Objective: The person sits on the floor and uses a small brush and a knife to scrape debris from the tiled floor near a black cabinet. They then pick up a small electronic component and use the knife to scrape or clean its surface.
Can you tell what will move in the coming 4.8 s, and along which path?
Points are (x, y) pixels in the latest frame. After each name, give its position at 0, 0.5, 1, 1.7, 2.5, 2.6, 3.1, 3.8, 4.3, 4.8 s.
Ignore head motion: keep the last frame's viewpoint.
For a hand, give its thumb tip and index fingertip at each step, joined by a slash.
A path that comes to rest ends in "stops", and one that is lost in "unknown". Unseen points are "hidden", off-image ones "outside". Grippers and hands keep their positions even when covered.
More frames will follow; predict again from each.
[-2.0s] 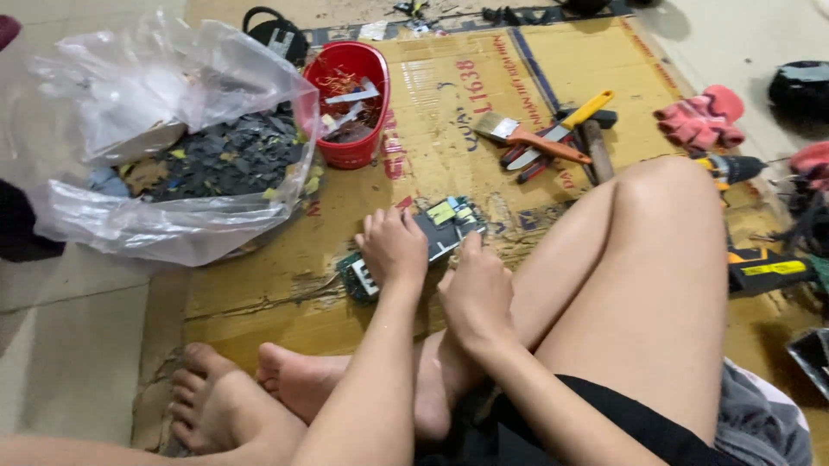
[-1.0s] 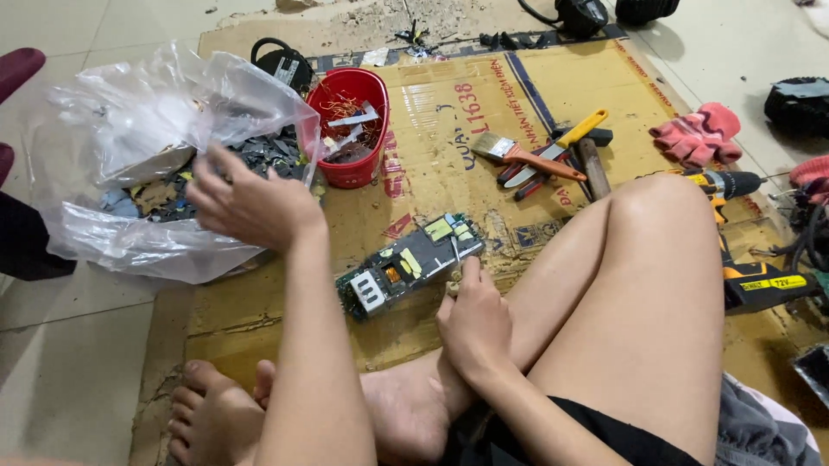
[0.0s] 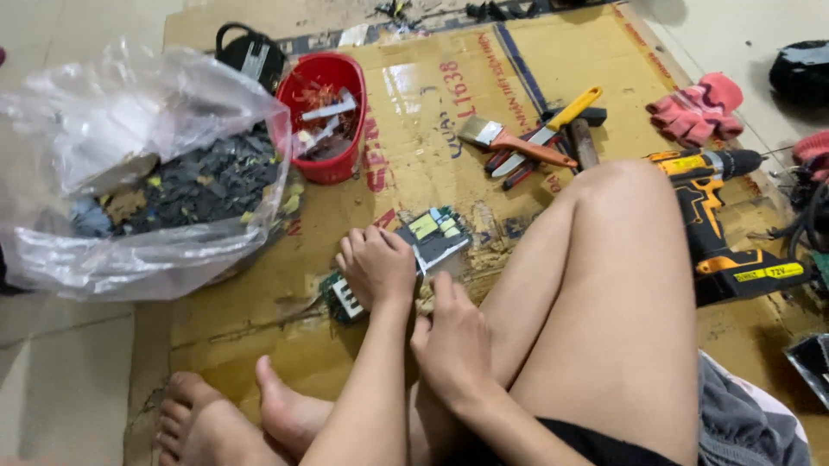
screwdriver with beige wrapped handle: (426, 283) (479, 251) (482, 247) (477, 237) (469, 239) (465, 244) (471, 247) (452, 269) (454, 263) (506, 223)
left hand: (383, 233)/(381, 238) (381, 243)/(381, 248) (393, 241)/(385, 238) (402, 242)/(389, 237) (405, 244)/(387, 235) (406, 245)/(389, 236) (409, 246)/(395, 235) (409, 247)/(392, 240) (402, 242)/(386, 242) (423, 231)/(414, 223)
right hand: (430, 320)/(435, 287) (475, 270)/(478, 243) (482, 255)/(485, 241) (482, 248)/(480, 243) (476, 245)/(478, 251) (472, 249)/(472, 254) (478, 255)/(477, 251) (456, 283)/(465, 277) (456, 277)/(464, 265) (506, 225)/(517, 227)

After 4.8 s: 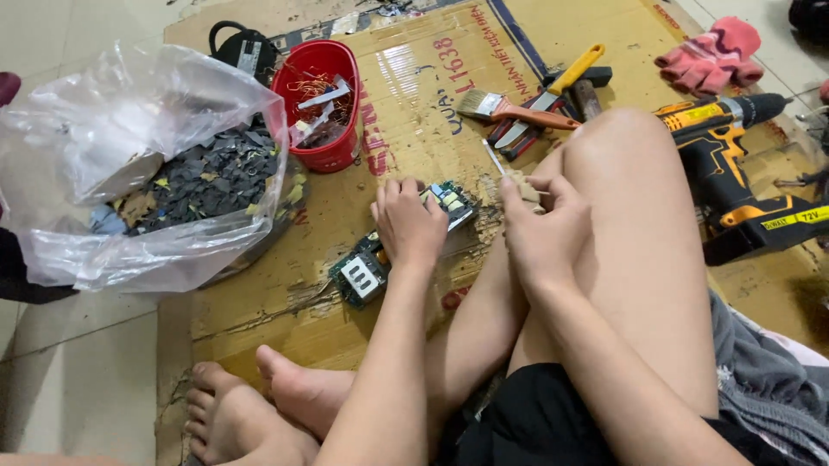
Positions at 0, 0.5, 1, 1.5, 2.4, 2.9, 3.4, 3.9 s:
green circuit board with grey coating: (404, 243) (402, 241) (405, 240) (407, 242) (401, 235) (397, 240) (397, 235) (366, 263)
screwdriver with beige wrapped handle: (512, 180) (495, 186) (491, 183) (488, 187) (480, 192) (478, 207) (483, 215) (473, 231)
left hand: (431, 199)/(421, 192) (451, 186)/(446, 181) (454, 181)/(445, 185) (449, 192)/(446, 180) (219, 130)/(221, 128) (450, 236)/(407, 194) (426, 245)/(394, 209) (401, 281)/(376, 238)
right hand: (511, 182)/(523, 183) (494, 192)/(502, 184) (491, 191)/(500, 181) (487, 193)/(498, 183) (474, 199)/(487, 187) (464, 213)/(483, 217) (482, 230)/(490, 210) (479, 249)/(476, 225)

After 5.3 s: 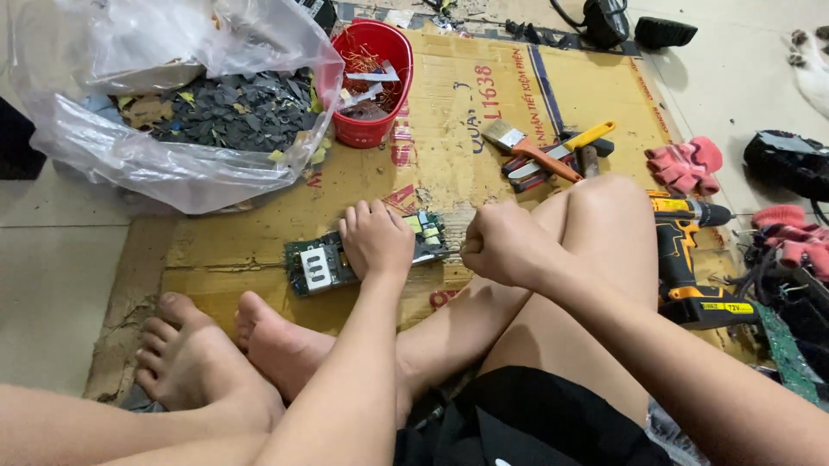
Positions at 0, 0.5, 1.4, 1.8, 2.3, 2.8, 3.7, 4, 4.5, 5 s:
screwdriver with beige wrapped handle: (464, 251) (469, 250) (455, 264) (462, 265) (461, 256) (444, 241) (442, 251) (433, 267) (425, 268) (424, 263)
left hand: (388, 212)/(385, 216) (388, 208)/(386, 216) (386, 199)/(383, 206) (384, 203)/(381, 211) (380, 199)/(377, 209) (385, 209)/(382, 215) (396, 209)/(391, 215) (389, 205)/(384, 213) (387, 203)/(381, 212) (413, 220)/(407, 189)
right hand: (477, 256)/(496, 257) (480, 258)/(498, 260) (452, 289)/(461, 265) (457, 275)/(462, 264) (452, 263)/(462, 247) (439, 248)/(450, 249) (441, 255)/(452, 262) (436, 283)/(439, 276) (420, 278)/(434, 269) (413, 286)/(433, 275)

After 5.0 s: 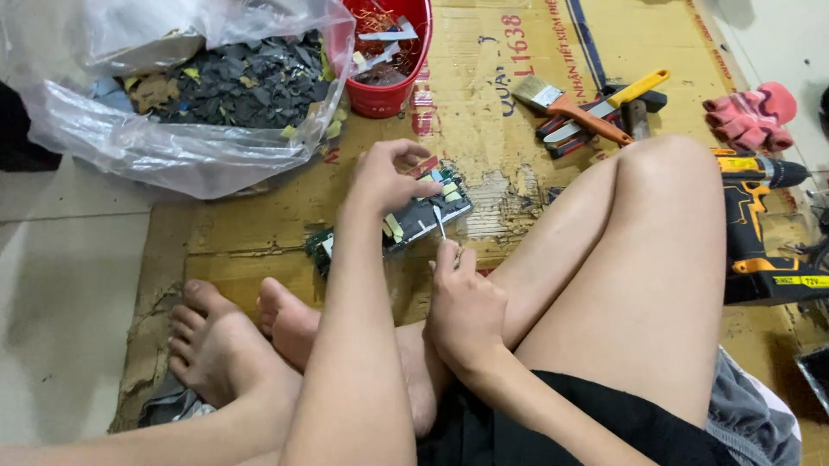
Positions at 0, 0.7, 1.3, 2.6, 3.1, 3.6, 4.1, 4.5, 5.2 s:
screwdriver with beige wrapped handle: (446, 241) (446, 236) (445, 232) (445, 232) (443, 228) (498, 206) (484, 227) (476, 230) (463, 224)
left hand: (434, 195)/(426, 161) (451, 199)/(434, 164) (454, 186)/(448, 186) (442, 207)/(447, 201) (287, 75)/(247, 26) (402, 184)/(397, 177) (417, 183)/(414, 175) (407, 167)/(407, 188) (392, 169)/(394, 193)
right hand: (435, 266)/(456, 254) (435, 261)/(455, 248) (437, 260)/(453, 248) (439, 264)/(454, 246) (440, 261)/(453, 245) (492, 209)/(501, 209) (485, 237)/(479, 218) (477, 241)/(475, 227) (460, 235)/(463, 225)

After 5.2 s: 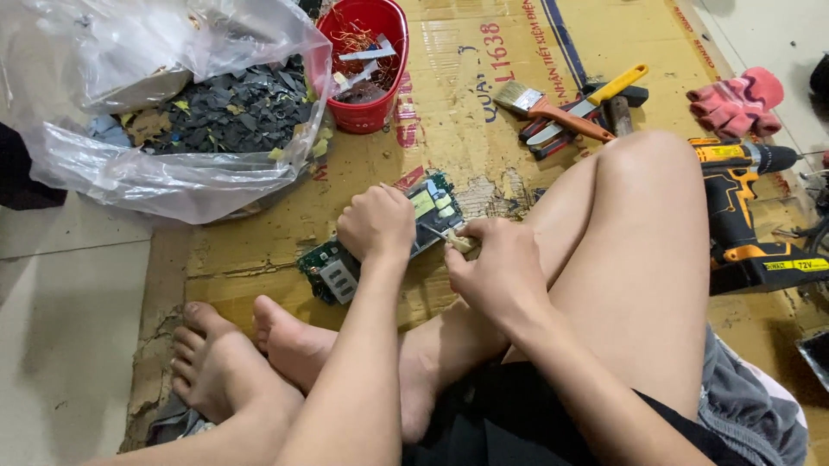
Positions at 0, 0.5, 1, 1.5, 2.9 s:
screwdriver with beige wrapped handle: (455, 239) (450, 240) (455, 244) (451, 247) (425, 272)
right hand: (452, 251)/(455, 240) (451, 243)/(453, 247) (449, 248)/(454, 247) (451, 259)/(455, 247) (414, 275)/(418, 283)

